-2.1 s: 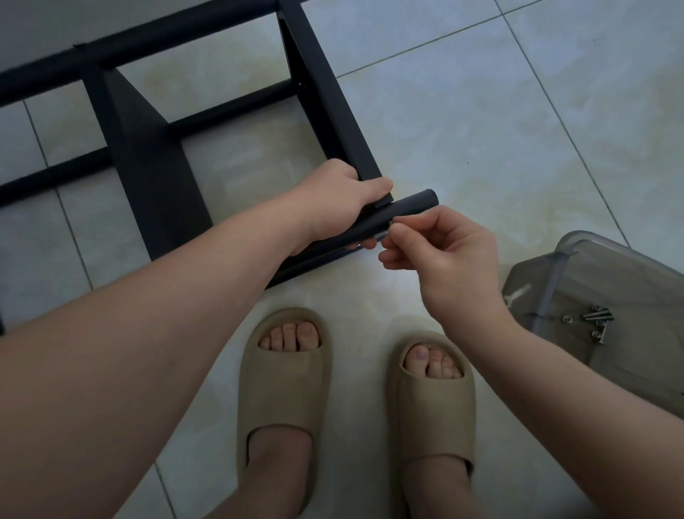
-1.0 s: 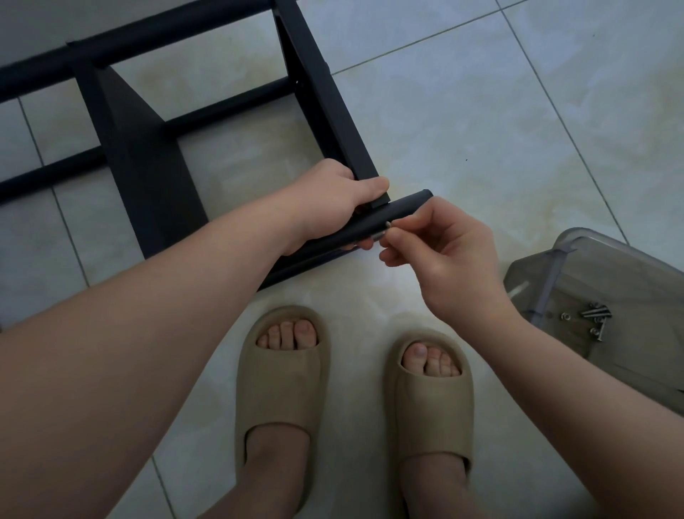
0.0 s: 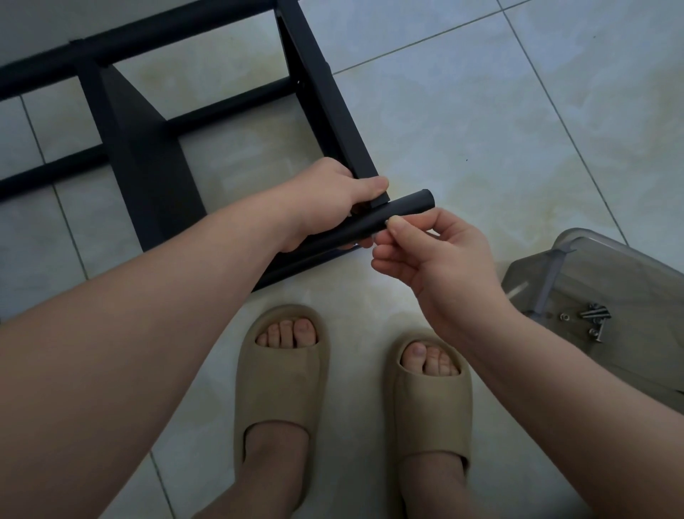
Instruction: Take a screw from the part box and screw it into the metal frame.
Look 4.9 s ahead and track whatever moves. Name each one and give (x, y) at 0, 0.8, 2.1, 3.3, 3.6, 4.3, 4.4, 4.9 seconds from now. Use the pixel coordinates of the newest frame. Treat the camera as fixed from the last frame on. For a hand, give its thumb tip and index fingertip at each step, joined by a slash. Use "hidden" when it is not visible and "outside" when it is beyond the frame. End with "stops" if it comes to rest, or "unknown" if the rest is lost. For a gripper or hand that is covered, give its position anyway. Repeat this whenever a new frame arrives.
black metal shelf frame: (150, 168) (148, 167) (140, 249) (50, 94) (55, 100) stops
silver screw: (387, 223) (388, 224) (518, 66) (486, 139) (490, 135) (495, 132) (493, 132) (486, 133)
left hand: (386, 184)/(374, 217) (388, 182)/(374, 219) outside/(218, 8) (444, 67)/(410, 118) (451, 69)/(410, 120) (458, 69)/(413, 116) stops
right hand: (390, 225)/(399, 233) (392, 225)/(402, 236) (554, 67)/(553, 59) (505, 148)/(525, 148) (504, 151)/(522, 156) (504, 155)/(541, 161) (504, 155)/(532, 161) (495, 164)/(509, 171)

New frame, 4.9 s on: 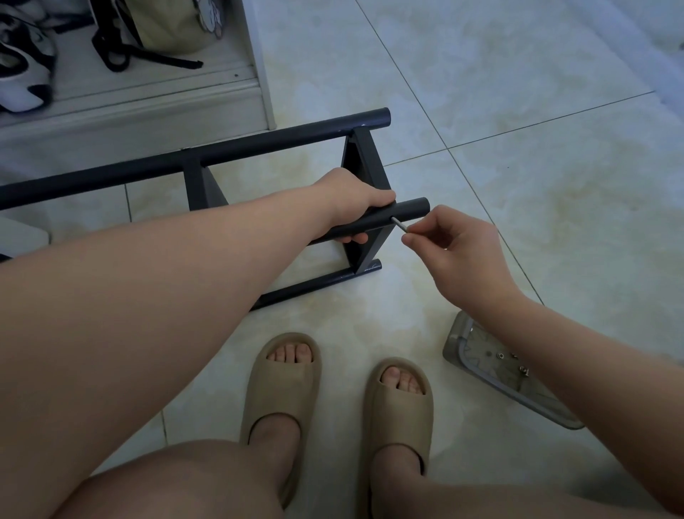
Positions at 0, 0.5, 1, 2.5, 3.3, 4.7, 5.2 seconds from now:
left hand: (393, 195)/(375, 212) (390, 194)/(375, 213) (389, 194)/(374, 213) (384, 192)/(377, 208) (384, 192)/(373, 209) (377, 199)/(375, 212) (382, 194)/(376, 209)
right hand: (407, 238)/(411, 241) (396, 222)/(399, 227) (391, 220)/(399, 224) (397, 220)/(405, 222) (388, 202)/(412, 231) (403, 219)/(402, 220) (385, 224)/(395, 214)

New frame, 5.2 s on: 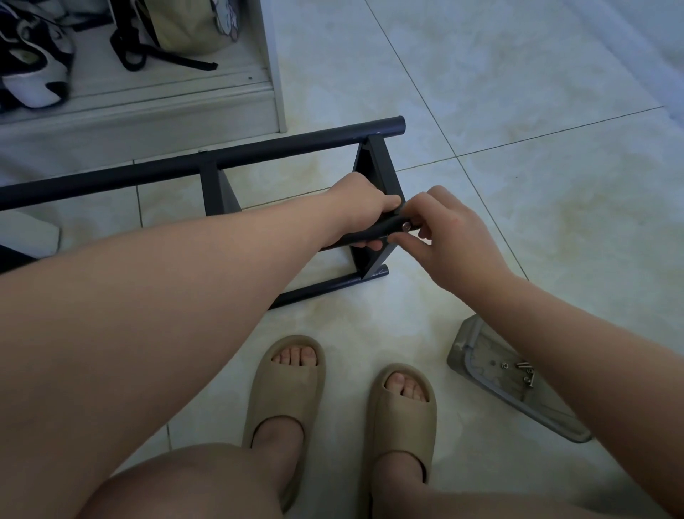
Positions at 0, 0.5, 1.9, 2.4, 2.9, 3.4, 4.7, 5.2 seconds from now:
black metal shelf frame: (220, 203) (220, 203) (228, 229) (228, 229) (228, 229) (234, 210) (218, 328) (222, 316)
silver screw: (406, 227) (403, 224) (367, 216) (367, 216) (388, 221) (409, 226) hidden hidden
small silver nut: (504, 365) (504, 365) (510, 367) (507, 360) (527, 265) hidden hidden outside
left hand: (395, 202)/(388, 216) (396, 201)/(388, 213) (476, 337)/(467, 324) (469, 337)/(461, 337) (450, 236)/(463, 276) (354, 208)/(367, 223) outside outside
right hand: (398, 231)/(408, 221) (400, 232)/(411, 219) (509, 378)/(504, 362) (507, 363)/(512, 363) (515, 268)/(518, 261) (414, 226)/(408, 212) outside/(398, 430) outside/(390, 436)

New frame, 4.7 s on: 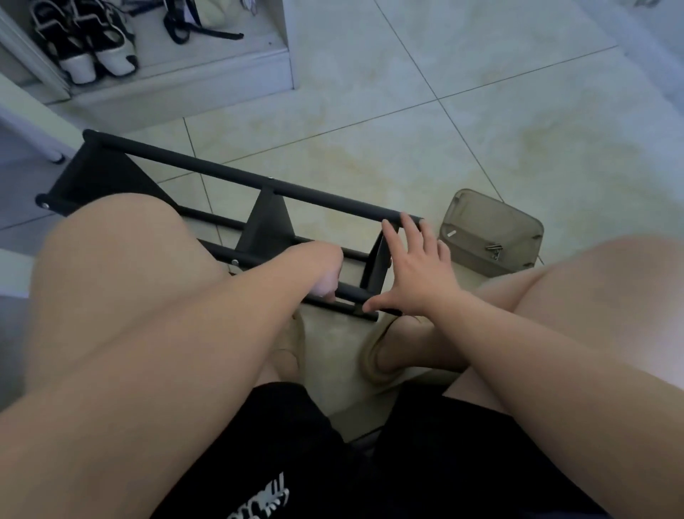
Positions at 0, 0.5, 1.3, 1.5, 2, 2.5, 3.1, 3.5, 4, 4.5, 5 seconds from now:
left hand: (336, 296)/(328, 281) (329, 262)/(360, 260) (356, 251)/(354, 249) (356, 261)/(356, 260) (363, 283)/(364, 287) stops

